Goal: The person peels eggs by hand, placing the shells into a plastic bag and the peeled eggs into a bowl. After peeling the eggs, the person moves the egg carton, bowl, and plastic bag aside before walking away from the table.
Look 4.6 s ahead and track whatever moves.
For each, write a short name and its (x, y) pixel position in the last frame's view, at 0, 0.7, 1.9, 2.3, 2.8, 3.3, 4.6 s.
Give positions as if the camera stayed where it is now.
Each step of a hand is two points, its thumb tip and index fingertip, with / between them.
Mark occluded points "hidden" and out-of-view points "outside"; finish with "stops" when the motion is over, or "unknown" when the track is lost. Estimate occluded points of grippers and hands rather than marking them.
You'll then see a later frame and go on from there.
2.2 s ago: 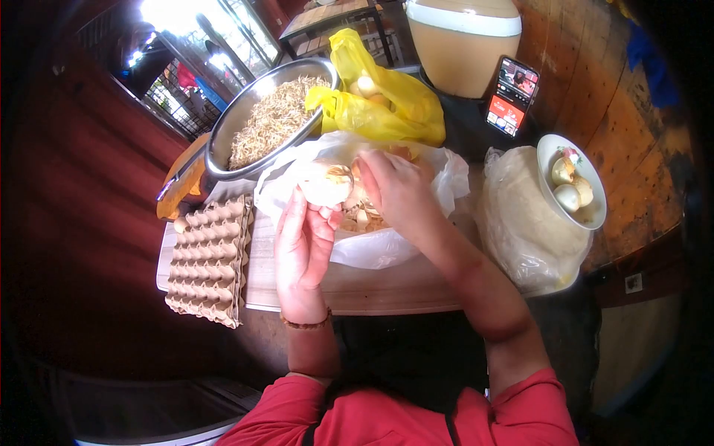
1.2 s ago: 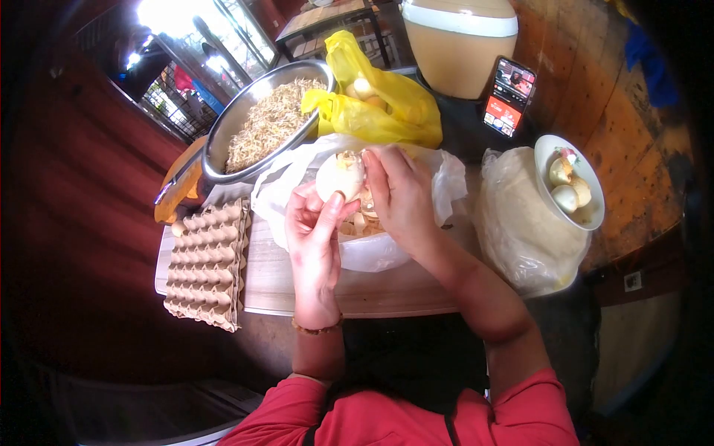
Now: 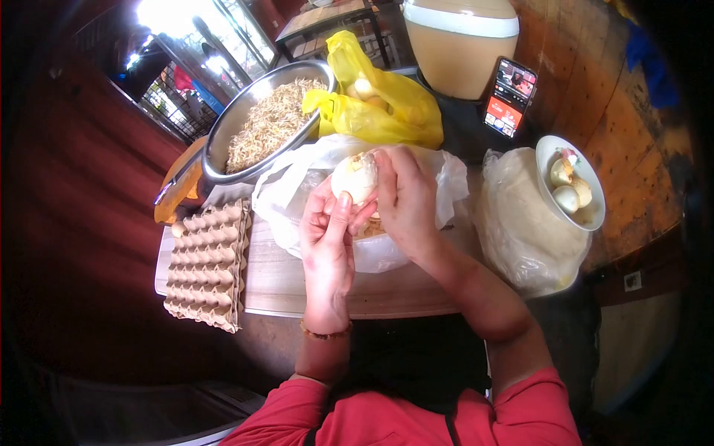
boiled egg: (355, 178) (340, 183) (335, 172) (347, 174) (343, 172) (331, 174) (320, 179)
left hand: (343, 192)/(342, 168) (332, 191)/(330, 167) (334, 180)/(317, 163) (363, 185)/(326, 166) (336, 184)/(325, 156) (316, 186)/(314, 164) (328, 189)/(312, 166)
right hand: (378, 157)/(380, 161) (364, 163)/(365, 158) (357, 162)/(353, 159) (378, 156)/(369, 166) (381, 150)/(374, 162) (353, 164)/(354, 161) (342, 186)/(344, 169)

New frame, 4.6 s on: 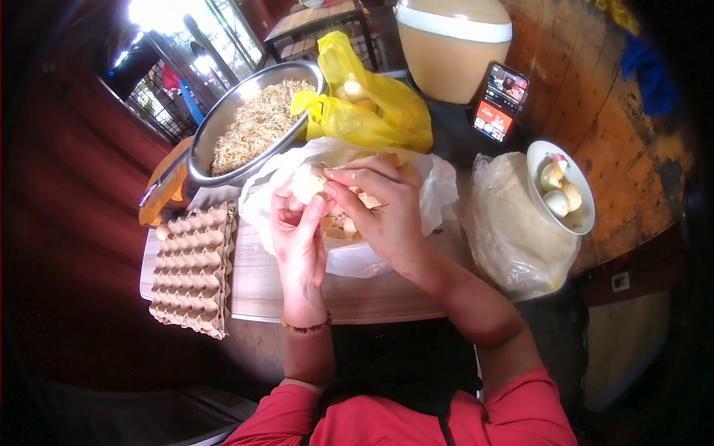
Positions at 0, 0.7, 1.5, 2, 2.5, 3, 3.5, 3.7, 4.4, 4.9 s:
boiled egg: (310, 183) (314, 189) (313, 195) (321, 197) (316, 198) (320, 203) (319, 204) (321, 200) (327, 206) (330, 206)
left hand: (317, 193)/(301, 169) (297, 193)/(306, 172) (283, 188)/(312, 177) (289, 187)/(323, 180) (288, 190)/(313, 181) (299, 189)/(325, 180) (302, 193)/(317, 182) (303, 188)/(321, 177) (308, 188)/(330, 185) (311, 190)/(335, 190)
right hand: (333, 190)/(336, 172) (353, 170)/(355, 163) (332, 192)/(328, 172) (345, 179)/(345, 171) (359, 163)/(361, 156) (353, 168)/(355, 160) (371, 151)/(376, 143) (333, 184)/(340, 155) (334, 198)/(332, 181) (338, 194)/(340, 186)

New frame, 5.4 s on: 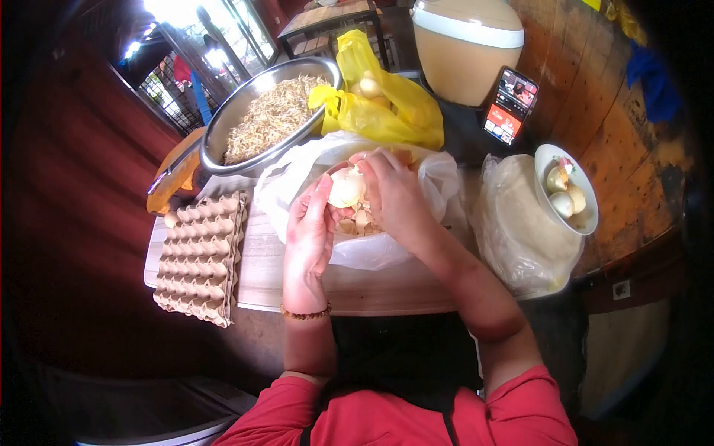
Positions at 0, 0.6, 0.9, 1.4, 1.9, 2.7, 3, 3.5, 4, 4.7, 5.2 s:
boiled egg: (346, 187) (345, 183) (356, 188) (360, 191) (362, 190) (344, 195) (338, 191) (352, 189) (355, 195) (352, 189) (340, 171)
left hand: (325, 172)/(346, 165) (329, 174)/(334, 158) (353, 191)/(348, 169) (354, 196)/(352, 170) (347, 185)/(356, 166) (328, 178)/(349, 168) (306, 173)/(341, 164) (357, 211)/(362, 173) (371, 224)/(369, 175) (364, 205)/(351, 168) (351, 184)/(335, 155)
right hand: (363, 166)/(358, 160) (360, 167)/(357, 156) (366, 164)/(367, 159) (377, 149)/(374, 143) (375, 151)/(371, 141) (388, 137)/(382, 131) (395, 135)/(391, 133) (363, 165)/(364, 160) (363, 173)/(363, 174) (368, 155)/(366, 164) (358, 157)/(364, 153)

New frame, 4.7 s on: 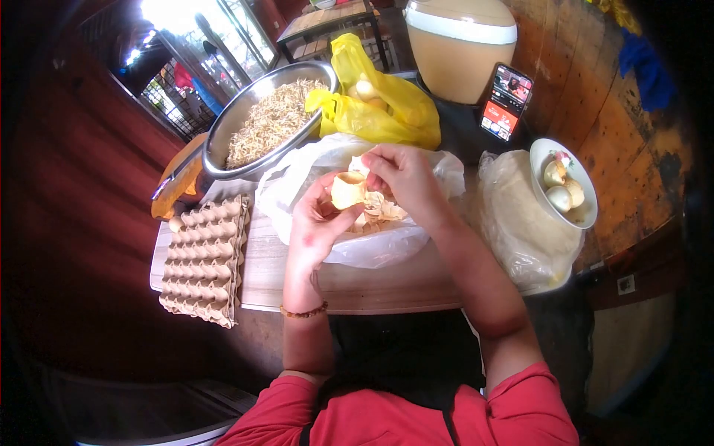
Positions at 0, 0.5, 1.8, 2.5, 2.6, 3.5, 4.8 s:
boiled egg: (348, 190) (336, 172) (347, 172) (347, 171) (344, 173) (342, 166) (373, 165)
left hand: (361, 205)/(347, 169) (347, 184)/(331, 157) (355, 193)/(330, 159) (358, 193)/(332, 152) (359, 191)/(334, 154) (349, 171)/(344, 153) (381, 176)/(361, 146)
right hand: (363, 156)/(361, 164) (353, 158)/(359, 154) (370, 163)/(367, 154) (374, 157)/(372, 158) (373, 156)/(370, 158) (365, 154)/(361, 160) (395, 147)/(385, 146)

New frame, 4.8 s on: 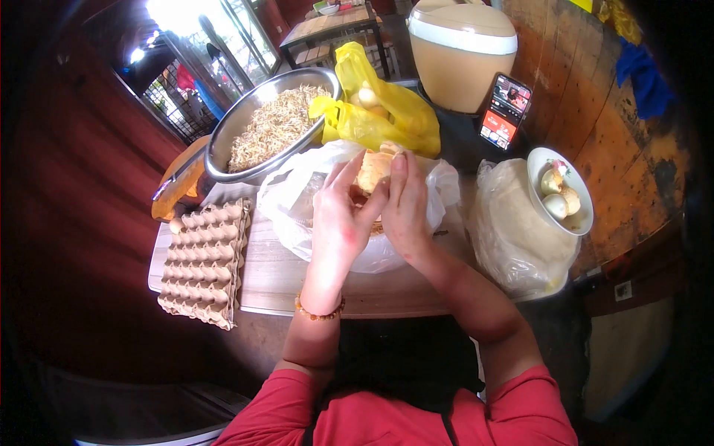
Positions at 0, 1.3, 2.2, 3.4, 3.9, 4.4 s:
boiled egg: (375, 172) (347, 169) (335, 160) (336, 161) (316, 157) (330, 163)
left hand: (383, 183)/(363, 154) (344, 172)/(326, 142) (347, 162)/(307, 133) (352, 169)/(297, 120) (294, 140)/(314, 127) (311, 142)/(323, 129)
right hand: (396, 155)/(386, 154) (380, 155)/(378, 161) (356, 175)/(365, 155) (362, 169)/(359, 160) (367, 167)/(368, 149) (355, 182)/(363, 160)

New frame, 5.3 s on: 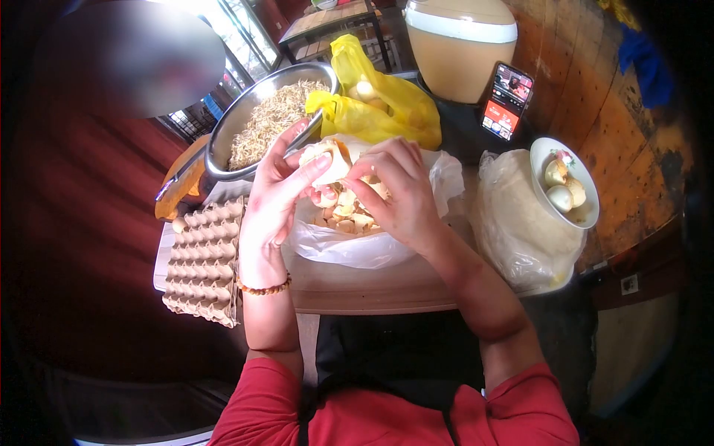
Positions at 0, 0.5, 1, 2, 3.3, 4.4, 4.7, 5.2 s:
boiled egg: (327, 162) (330, 160) (330, 160) (330, 152) (332, 147) (349, 144) (348, 145) (341, 140)
left hand: (323, 157)/(307, 125) (320, 152)/(309, 124) (332, 146)/(322, 118) (337, 131)/(309, 110) (339, 122)/(309, 110) (360, 127)/(313, 101) (356, 125)/(313, 105) (347, 118)/(304, 105)
right hand: (351, 183)/(358, 175) (351, 184)/(359, 172) (351, 187)/(357, 174) (352, 179)/(357, 159) (355, 175)/(360, 169) (363, 169)/(369, 165) (360, 174)/(366, 164) (350, 182)/(356, 171)

